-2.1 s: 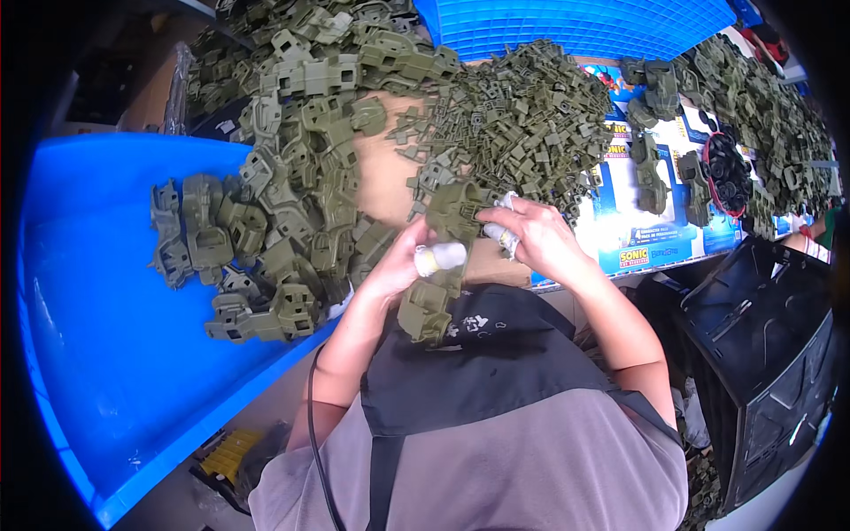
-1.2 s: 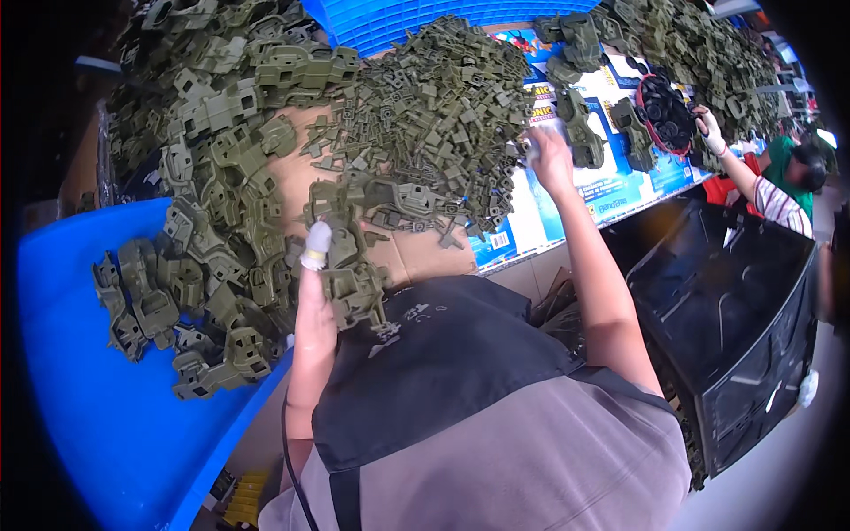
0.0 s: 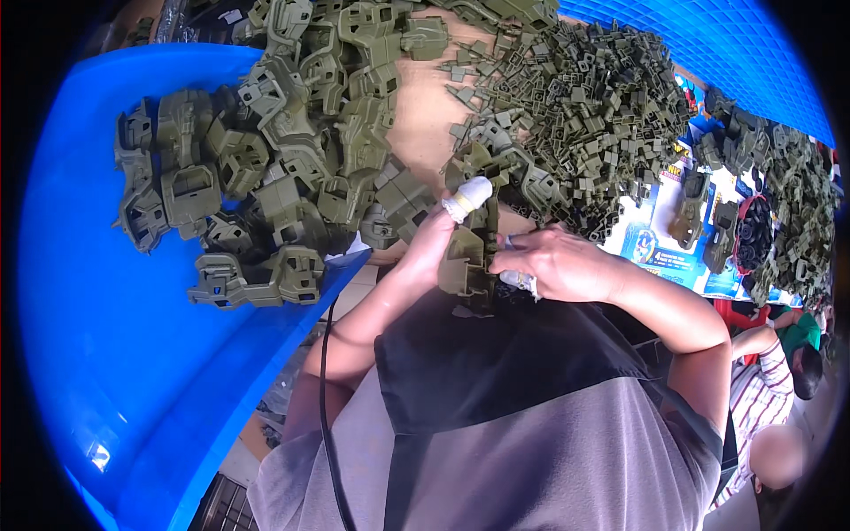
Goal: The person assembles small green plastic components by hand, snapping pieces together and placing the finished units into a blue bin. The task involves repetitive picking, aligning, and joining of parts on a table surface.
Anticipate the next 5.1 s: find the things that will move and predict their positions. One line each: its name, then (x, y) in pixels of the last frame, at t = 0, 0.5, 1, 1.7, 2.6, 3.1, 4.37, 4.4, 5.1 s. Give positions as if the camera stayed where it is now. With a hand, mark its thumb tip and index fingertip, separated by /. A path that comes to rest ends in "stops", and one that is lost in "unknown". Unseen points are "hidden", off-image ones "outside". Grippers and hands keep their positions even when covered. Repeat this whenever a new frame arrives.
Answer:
green plastic toy car chassis: (469, 232) (440, 197) (465, 186) (455, 190) (490, 272) (487, 274) (496, 279) (497, 279) (479, 278)
green plastic toy car body shell: (518, 159) (518, 159) (472, 153) (440, 165) (482, 259) (482, 258) (485, 255) (488, 255) (473, 251)
left hand: (470, 195)/(483, 196) (403, 170)/(445, 168) (473, 176)/(435, 134) (465, 174)/(445, 135) (478, 289)/(513, 240) (479, 294)/(511, 240) (476, 279)/(478, 225) (475, 278)/(475, 223) (469, 293)/(474, 235)
right hand: (536, 274)/(497, 265) (518, 232)/(516, 179) (511, 222)/(525, 161) (505, 233)/(494, 201) (520, 293)/(506, 250) (518, 291)/(506, 251) (497, 277)/(478, 220) (495, 277)/(477, 220) (489, 291)/(469, 232)

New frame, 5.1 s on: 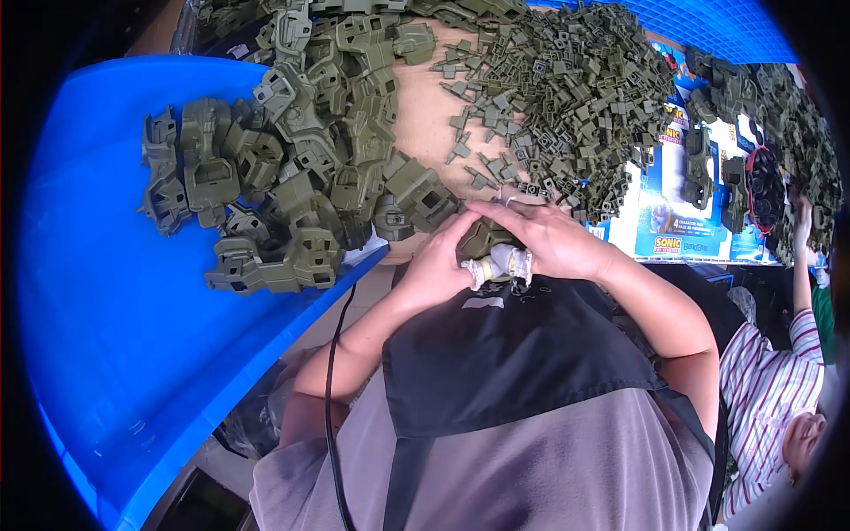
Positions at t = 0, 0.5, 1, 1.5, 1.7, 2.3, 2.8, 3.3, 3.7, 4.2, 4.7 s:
green plastic toy car chassis: (491, 247) (511, 244) (509, 241) (493, 183) (524, 200) (530, 191) (534, 159) (533, 242) (516, 254) (513, 255) (505, 254)
green plastic toy car body shell: (489, 240) (511, 239) (509, 236) (498, 172) (526, 191) (530, 186) (535, 151) (535, 232) (518, 248) (515, 250) (506, 249)
left hand: (484, 266)/(480, 207) (479, 249)/(478, 203) (474, 243)/(476, 201) (499, 185)/(436, 118) (529, 218)/(517, 140) (499, 213)/(472, 143) (478, 197)/(404, 132) (512, 265)/(538, 195) (487, 264)/(518, 227) (475, 270)/(519, 230) (473, 267)/(503, 224)
right hand: (504, 259)/(473, 199) (511, 230)/(470, 196) (499, 224)/(466, 200) (511, 162)/(503, 104) (556, 205)/(525, 129) (587, 205)/(590, 152) (603, 198)/(610, 168) (559, 251)/(535, 175) (548, 266)/(517, 213) (550, 266)/(524, 220) (552, 270)/(515, 220)

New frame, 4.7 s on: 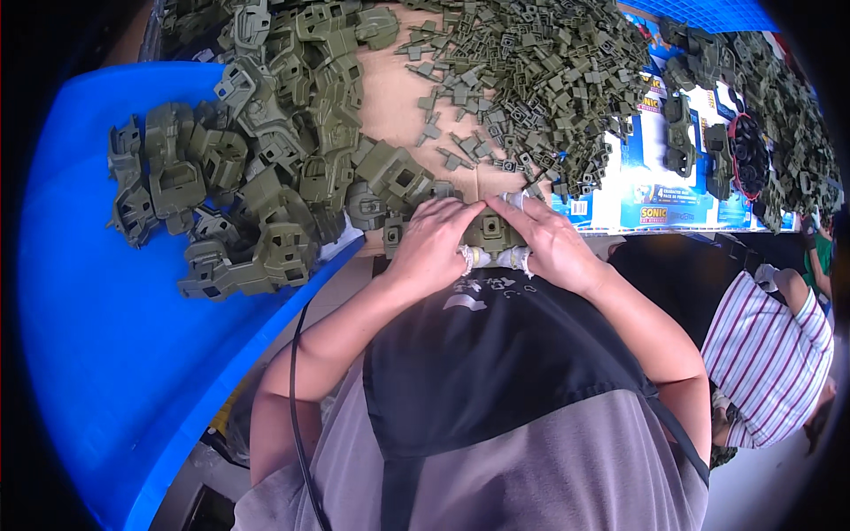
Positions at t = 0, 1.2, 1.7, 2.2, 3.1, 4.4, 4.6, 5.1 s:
green plastic toy car chassis: (485, 234) (491, 248) (502, 222) (523, 210) (489, 232) (482, 174) (482, 185) (497, 187)
green plastic toy car body shell: (486, 228) (491, 239) (505, 214) (524, 201) (482, 227) (479, 168) (481, 178) (495, 180)
left hand: (452, 250)/(480, 202) (467, 256)/(503, 205) (486, 235)/(501, 171) (513, 246)/(497, 156) (474, 269)/(441, 163) (464, 237)/(383, 144) (506, 258)/(491, 193) (520, 232)/(484, 185)
right hand: (536, 246)/(492, 197) (508, 251)/(505, 209) (523, 234)/(525, 162) (522, 231)/(541, 167) (528, 267)/(540, 160) (494, 202)/(496, 174) (491, 226)/(481, 192) (493, 232)/(480, 210)

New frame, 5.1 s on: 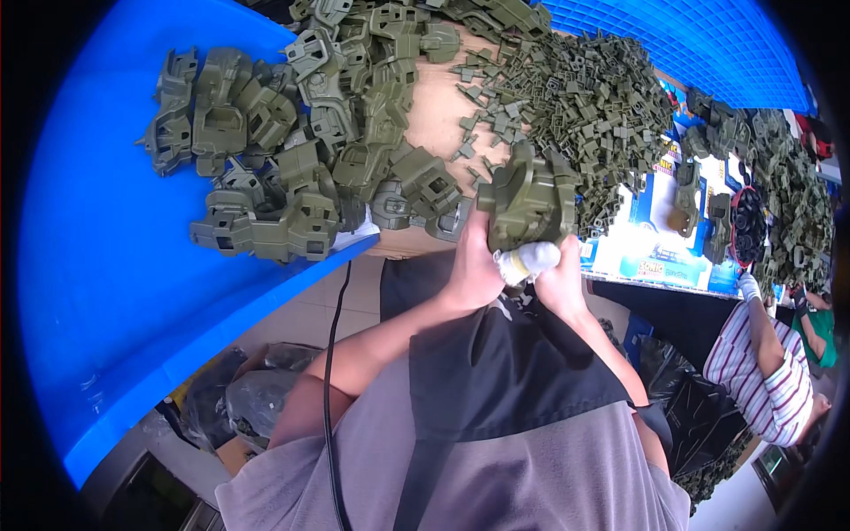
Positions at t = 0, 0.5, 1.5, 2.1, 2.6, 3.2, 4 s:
green plastic toy car chassis: (529, 208) (554, 211) (533, 269) (533, 270) (554, 254) (565, 247) (693, 197)
green plastic toy car body shell: (529, 202) (557, 206) (535, 269) (535, 270) (554, 254) (564, 244) (694, 192)
left hand: (542, 252)/(518, 204) (525, 228)/(532, 181) (520, 271)/(527, 248) (515, 264)/(518, 256) (522, 259)/(543, 235) (548, 254)/(575, 219) (430, 213)/(454, 167)
right hand: (516, 249)/(508, 227) (587, 241)/(589, 218) (559, 243)/(563, 247) (554, 240)/(555, 238) (577, 243)/(581, 219) (585, 272)/(589, 228) (630, 215)/(633, 184)

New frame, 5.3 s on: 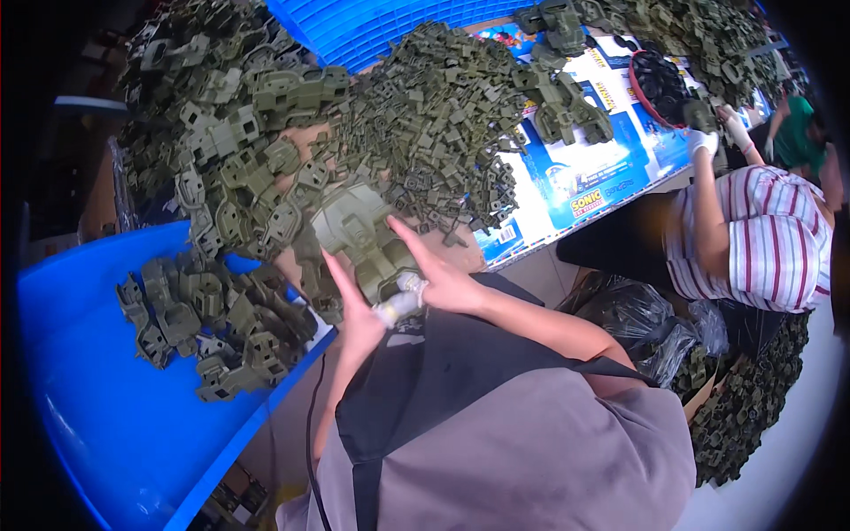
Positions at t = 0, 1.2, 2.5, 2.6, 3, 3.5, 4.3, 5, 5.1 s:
green plastic toy car chassis: (361, 242) (362, 282) (353, 279) (356, 286) (375, 287) (387, 289) (325, 273) (349, 270) (342, 271)
small green plastic clip: hidden hidden (440, 240) (453, 235) (433, 258) (417, 302) hidden hidden hidden
green plastic toy car body shell: hidden hidden hidden (334, 232) (334, 232) (334, 232) (354, 220) (326, 255) (323, 260)
left hand: (410, 290)/(323, 241) (366, 259)/(363, 225) (327, 259)/(333, 235) (326, 263)/(342, 244) (352, 261)/(372, 248) (382, 252)/(400, 248) (308, 271)/(307, 256) (355, 252)/(322, 234) (338, 255)/(319, 238)
right hand: (413, 280)/(394, 215) (422, 233)/(414, 214) (444, 228)/(434, 209) (468, 238)/(455, 227) (448, 271)/(439, 257) (452, 298)/(426, 303) (385, 252)/(364, 213) (390, 287)/(371, 236) (392, 290)/(370, 237)

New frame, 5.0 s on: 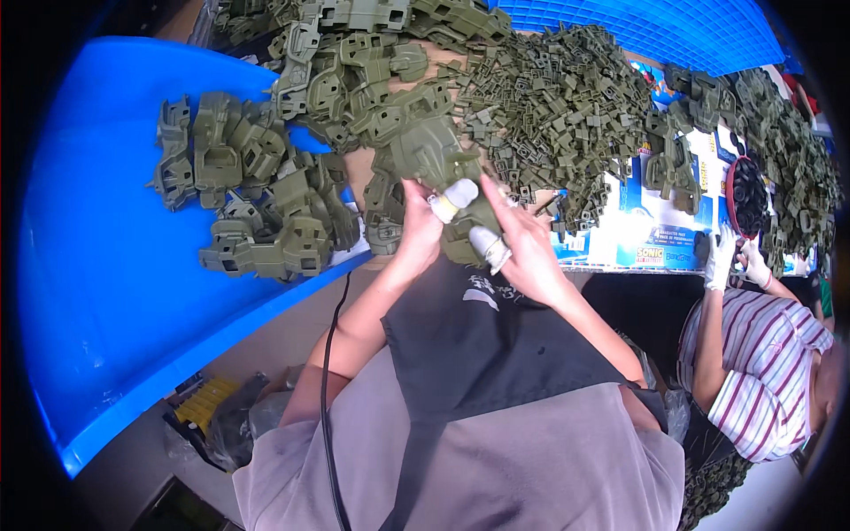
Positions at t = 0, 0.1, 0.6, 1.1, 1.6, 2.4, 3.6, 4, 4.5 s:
green plastic toy car chassis: (446, 199) (436, 197) (509, 243) (496, 270) (496, 263) (482, 260) (549, 186) (686, 127) hidden
green plastic toy car body shell: (441, 173) (429, 176) (514, 235) (497, 263) (495, 255) (473, 252) (560, 175) (685, 119) hidden
green plastic toy car part: (382, 199) (382, 199) (382, 199) (382, 199) (382, 199) (382, 199) (382, 199) (368, 146) (404, 89)
left hand: (463, 185)/(429, 151) (444, 179)/(425, 153) (502, 255)/(520, 181) (471, 275)/(510, 234) (470, 268)/(502, 205) (448, 274)/(459, 218) (496, 220)/(453, 132) (379, 181)/(355, 138) (385, 138)/(374, 117)
right hand: (479, 237)/(488, 179) (489, 241)/(491, 180) (533, 260)/(527, 204) (517, 278)/(512, 236) (516, 272)/(513, 232) (483, 260)/(458, 208) (584, 213)/(603, 165) (687, 160)/(707, 142) (536, 183)/(537, 150)

